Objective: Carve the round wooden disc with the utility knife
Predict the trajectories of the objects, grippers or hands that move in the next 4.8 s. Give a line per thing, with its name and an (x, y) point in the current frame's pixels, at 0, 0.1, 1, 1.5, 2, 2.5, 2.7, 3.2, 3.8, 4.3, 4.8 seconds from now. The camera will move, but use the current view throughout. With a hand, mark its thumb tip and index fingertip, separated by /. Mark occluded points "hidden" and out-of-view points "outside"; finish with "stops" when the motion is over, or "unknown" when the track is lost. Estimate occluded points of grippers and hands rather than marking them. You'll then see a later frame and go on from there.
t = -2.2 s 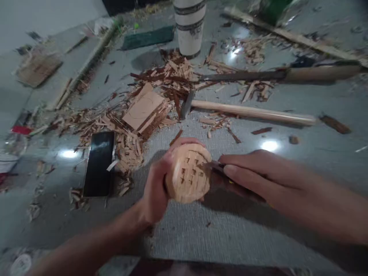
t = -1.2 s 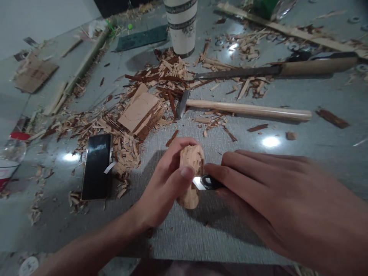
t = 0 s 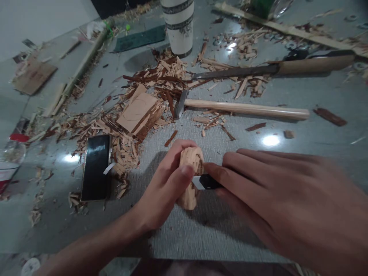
round carved wooden disc: (191, 178) (191, 179) (189, 172) (188, 172) (190, 172) (186, 169) (185, 171) (184, 172) (183, 173) (183, 174) (181, 179)
black and yellow utility knife: (210, 182) (210, 183) (236, 197) (241, 217) (245, 220) (227, 183) (219, 184) (217, 187) (223, 186) (224, 191) (229, 180)
left hand: (189, 159)/(200, 155) (191, 160)/(200, 157) (173, 157)/(200, 143) (186, 182)/(203, 147) (188, 190)/(207, 150) (180, 170)/(199, 142) (178, 177)/(199, 147) (185, 187)/(187, 144) (179, 193)/(188, 148) (181, 195)/(190, 148) (171, 193)/(189, 151)
right hand: (225, 189)/(214, 183) (225, 188)/(215, 185) (213, 170)/(240, 210) (208, 175)/(227, 229) (195, 181)/(213, 221) (213, 183)/(212, 185) (208, 188)/(207, 185) (208, 188)/(207, 191) (211, 188)/(216, 193) (215, 194)/(214, 198) (216, 185)/(212, 182)

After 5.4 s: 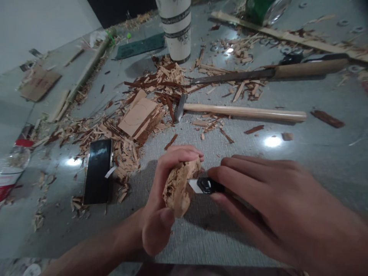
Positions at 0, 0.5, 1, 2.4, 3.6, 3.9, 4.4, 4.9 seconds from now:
round carved wooden disc: (181, 187) (180, 177) (163, 161) (171, 162) stops
black and yellow utility knife: (219, 187) (218, 174) (235, 164) (220, 193) (212, 183) (211, 181) (220, 181) (221, 185)
left hand: (176, 204)/(199, 164) (166, 162)/(192, 143) (179, 181)/(186, 136) (147, 151)/(170, 136) (151, 152)/(174, 137) (151, 152)/(175, 137) (153, 151)/(181, 139) (155, 148)/(180, 137)
right hand: (213, 193)/(219, 198) (216, 179)/(222, 183) (227, 169)/(228, 177) (201, 185)/(225, 215) unknown

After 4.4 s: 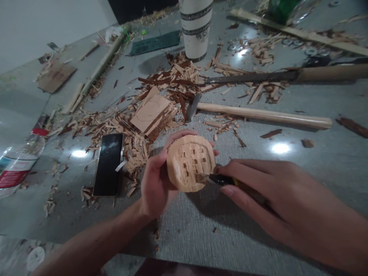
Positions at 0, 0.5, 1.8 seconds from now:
round carved wooden disc: (191, 163) (189, 163) (188, 172)
black and yellow utility knife: (236, 184) (239, 188) (224, 187)
left hand: (170, 148)/(197, 138) (172, 145)/(197, 136) (167, 157)/(204, 137)
right hand: (223, 187)/(227, 193) (224, 193)/(224, 195) (213, 199)/(216, 186)

